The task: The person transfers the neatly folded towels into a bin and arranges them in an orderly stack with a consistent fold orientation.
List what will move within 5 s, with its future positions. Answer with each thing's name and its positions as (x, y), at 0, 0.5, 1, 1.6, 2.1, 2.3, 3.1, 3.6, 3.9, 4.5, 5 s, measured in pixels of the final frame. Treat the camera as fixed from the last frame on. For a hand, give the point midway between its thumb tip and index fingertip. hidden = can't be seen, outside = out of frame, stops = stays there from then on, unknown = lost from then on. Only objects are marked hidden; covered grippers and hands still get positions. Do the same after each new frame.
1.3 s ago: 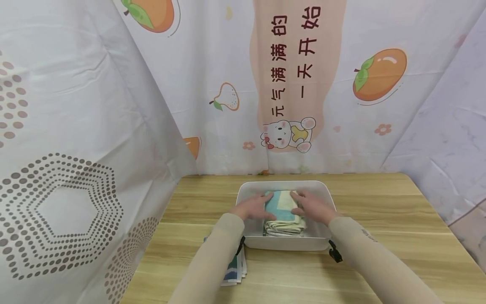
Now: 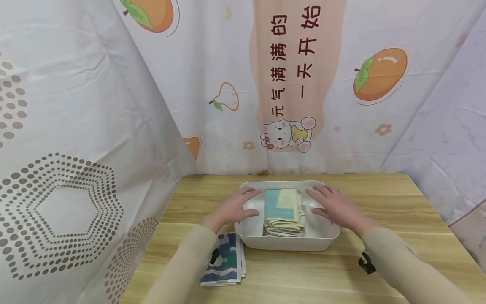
dark blue patterned folded towel: (224, 259) (224, 259) (224, 259) (224, 256) (223, 256) (224, 257) (221, 256) (219, 251) (216, 248) (212, 242) (208, 236)
left hand: (259, 203) (239, 213) (219, 227) (212, 245) (212, 248) (212, 249) (213, 245) (212, 240) (209, 235) (207, 230) (203, 224)
right hand: (309, 202) (322, 203) (328, 208) stops

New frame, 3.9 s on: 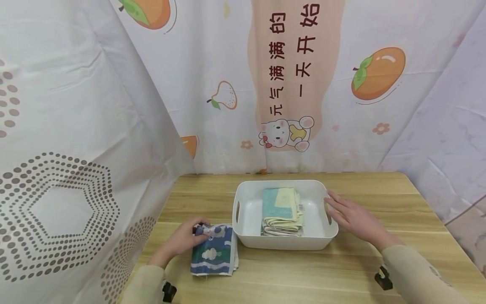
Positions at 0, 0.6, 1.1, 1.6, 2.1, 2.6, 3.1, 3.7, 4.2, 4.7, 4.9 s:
dark blue patterned folded towel: (214, 249) (210, 243) (205, 236) (205, 219) (211, 204) (218, 197) (228, 194) (240, 192) (248, 191) (255, 191) (257, 191)
left hand: (207, 234) (204, 230) (201, 224) (198, 207) (203, 195) (207, 187) (218, 184) (229, 181) (237, 180) (244, 180) (245, 180)

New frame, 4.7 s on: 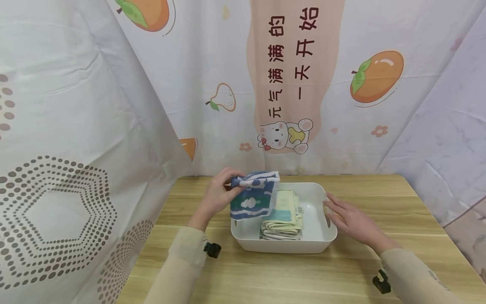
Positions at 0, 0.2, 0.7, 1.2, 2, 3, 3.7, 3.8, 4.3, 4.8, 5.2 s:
dark blue patterned folded towel: (254, 194) (256, 195) (261, 196) (267, 200) (271, 204) (275, 206) (278, 204) (278, 203) (279, 203) stops
left hand: (243, 183) (245, 184) (250, 185) (256, 187) (262, 190) (263, 188) (267, 183) (267, 183) (268, 184) stops
right hand: (326, 211) (326, 211) (320, 206) (299, 198) (284, 202) (290, 193) (292, 187) stops

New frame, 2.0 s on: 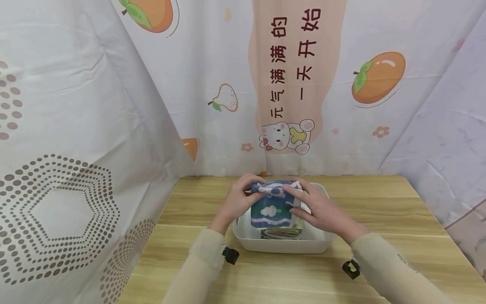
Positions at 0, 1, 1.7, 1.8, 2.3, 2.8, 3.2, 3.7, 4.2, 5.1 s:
dark blue patterned folded towel: (273, 203) (276, 206) (279, 204) (279, 203) (281, 202) (283, 202) (284, 203) (283, 205) (283, 207) (282, 209)
left hand: (264, 190) (264, 187) (268, 182) (269, 182) (269, 183) (271, 184) (270, 187) (274, 196) (275, 202) (273, 209)
right hand: (286, 202) (291, 193) (294, 186) (294, 186) (291, 185) (294, 184) (293, 186) (294, 187) (288, 198) (290, 210)

